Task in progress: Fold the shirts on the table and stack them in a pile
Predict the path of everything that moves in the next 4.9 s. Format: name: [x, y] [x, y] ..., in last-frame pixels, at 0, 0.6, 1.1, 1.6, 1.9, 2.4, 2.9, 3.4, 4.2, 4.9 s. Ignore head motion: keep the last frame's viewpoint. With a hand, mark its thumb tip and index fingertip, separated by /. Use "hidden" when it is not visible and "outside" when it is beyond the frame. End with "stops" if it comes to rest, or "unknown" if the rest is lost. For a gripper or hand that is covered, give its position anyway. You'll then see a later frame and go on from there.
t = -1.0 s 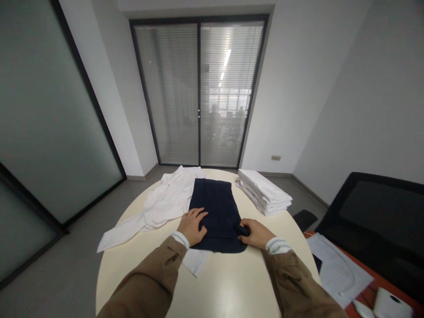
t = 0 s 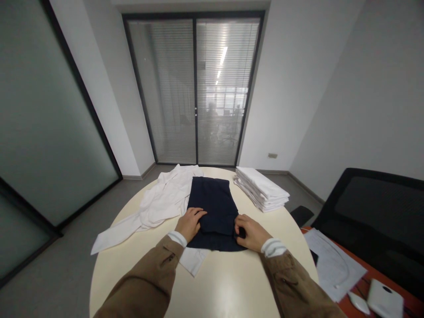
left hand: [197, 222]/[208, 214] [199, 213]/[203, 208] [203, 213]/[206, 211] [203, 212]/[205, 212] [197, 207]/[203, 215] [198, 214]/[199, 207] [189, 218]/[200, 207] [195, 222]/[207, 211] [197, 219]/[207, 211] [194, 209]/[191, 203]
right hand: [240, 238]/[239, 236] [229, 241]/[229, 237] [222, 243]/[220, 235] [219, 236]/[217, 237] [222, 230]/[217, 217] [232, 211]/[232, 212] [233, 215]/[234, 210] [225, 217]/[226, 220] [233, 212]/[231, 217] [229, 217]/[229, 211]

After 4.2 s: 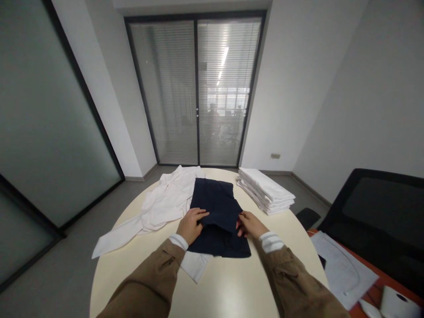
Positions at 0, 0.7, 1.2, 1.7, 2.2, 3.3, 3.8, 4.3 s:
left hand: [200, 222]/[210, 214] [197, 213]/[193, 206] [202, 222]/[195, 208] [200, 238]/[203, 230] [204, 232]/[203, 216] [201, 245]/[201, 235] [206, 243]/[203, 236] [205, 239]/[207, 236]
right hand: [236, 215]/[235, 220] [233, 220]/[232, 214] [238, 235]/[230, 206] [241, 253]/[229, 236] [238, 240]/[233, 224] [239, 245]/[232, 239] [239, 233]/[240, 228] [224, 237]/[219, 222]

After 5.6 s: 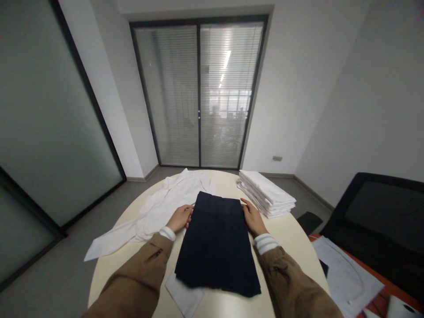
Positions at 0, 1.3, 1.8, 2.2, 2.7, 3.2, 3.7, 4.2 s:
left hand: [193, 207]/[195, 208] [202, 194]/[202, 190] [200, 190]/[205, 199] [204, 195]/[202, 184] [204, 193]/[197, 179] [202, 199]/[200, 195] [203, 218]/[197, 199] [199, 217]/[195, 203]
right hand: [244, 205]/[240, 199] [237, 199]/[240, 194] [240, 196]/[240, 195] [242, 196]/[242, 194] [244, 195]/[243, 193] [237, 200]/[239, 195] [236, 203]/[242, 193] [235, 217]/[232, 209]

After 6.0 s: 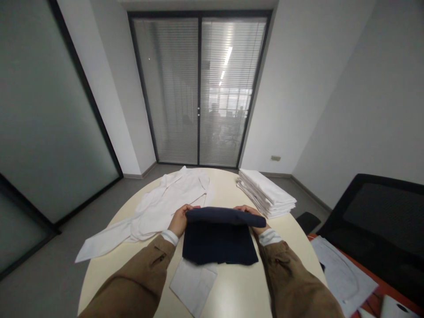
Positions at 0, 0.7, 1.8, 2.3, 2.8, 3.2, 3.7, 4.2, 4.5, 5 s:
navy blue garment: [220, 231] [221, 234] [218, 236] [216, 236] [217, 237] [215, 233] [220, 221] [225, 213] [240, 190] [257, 185]
left hand: [196, 212]/[192, 213] [196, 213]/[192, 209] [211, 242]/[212, 220] [203, 226]/[195, 210] [196, 218]/[191, 206] [193, 208]/[191, 199] [202, 217]/[200, 206] [198, 213]/[200, 213] [200, 217]/[201, 218] [200, 218]/[201, 222]
right hand: [239, 216]/[241, 212] [244, 218]/[238, 212] [208, 245]/[207, 218] [223, 229]/[226, 212] [236, 221]/[231, 211] [234, 222]/[229, 212] [238, 219]/[234, 210] [240, 210]/[239, 203] [255, 188]/[256, 182] unknown

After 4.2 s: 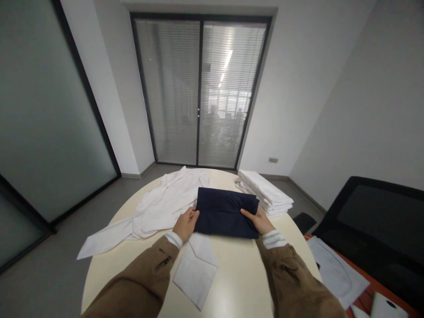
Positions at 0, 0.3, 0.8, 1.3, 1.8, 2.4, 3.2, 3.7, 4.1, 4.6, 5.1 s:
navy blue garment: [227, 212] [241, 189] [257, 185] [268, 182] [270, 183] stops
white long-sleeved shirt: [170, 202] [170, 202] [170, 202] [170, 202] [170, 202] [170, 202] [170, 202] [182, 206] [187, 202] [192, 199] [194, 201]
left hand: [200, 211]/[201, 212] [201, 216]/[202, 217] [202, 217]/[202, 220] [201, 217]/[202, 219] [195, 215]/[198, 208] [195, 221]/[194, 210] [196, 220]/[198, 211] [203, 230]/[207, 217] [188, 221]/[191, 209] [182, 213]/[187, 206] [196, 232]/[198, 216]
right hand: [241, 209]/[240, 202] [255, 188]/[256, 182] unknown

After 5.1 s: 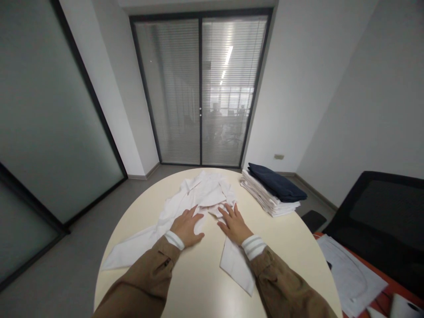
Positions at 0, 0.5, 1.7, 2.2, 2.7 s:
left hand: [201, 232]/[202, 217] [202, 219]/[208, 218] [192, 202]/[193, 204] [181, 200]/[183, 201] [172, 198]/[163, 191]

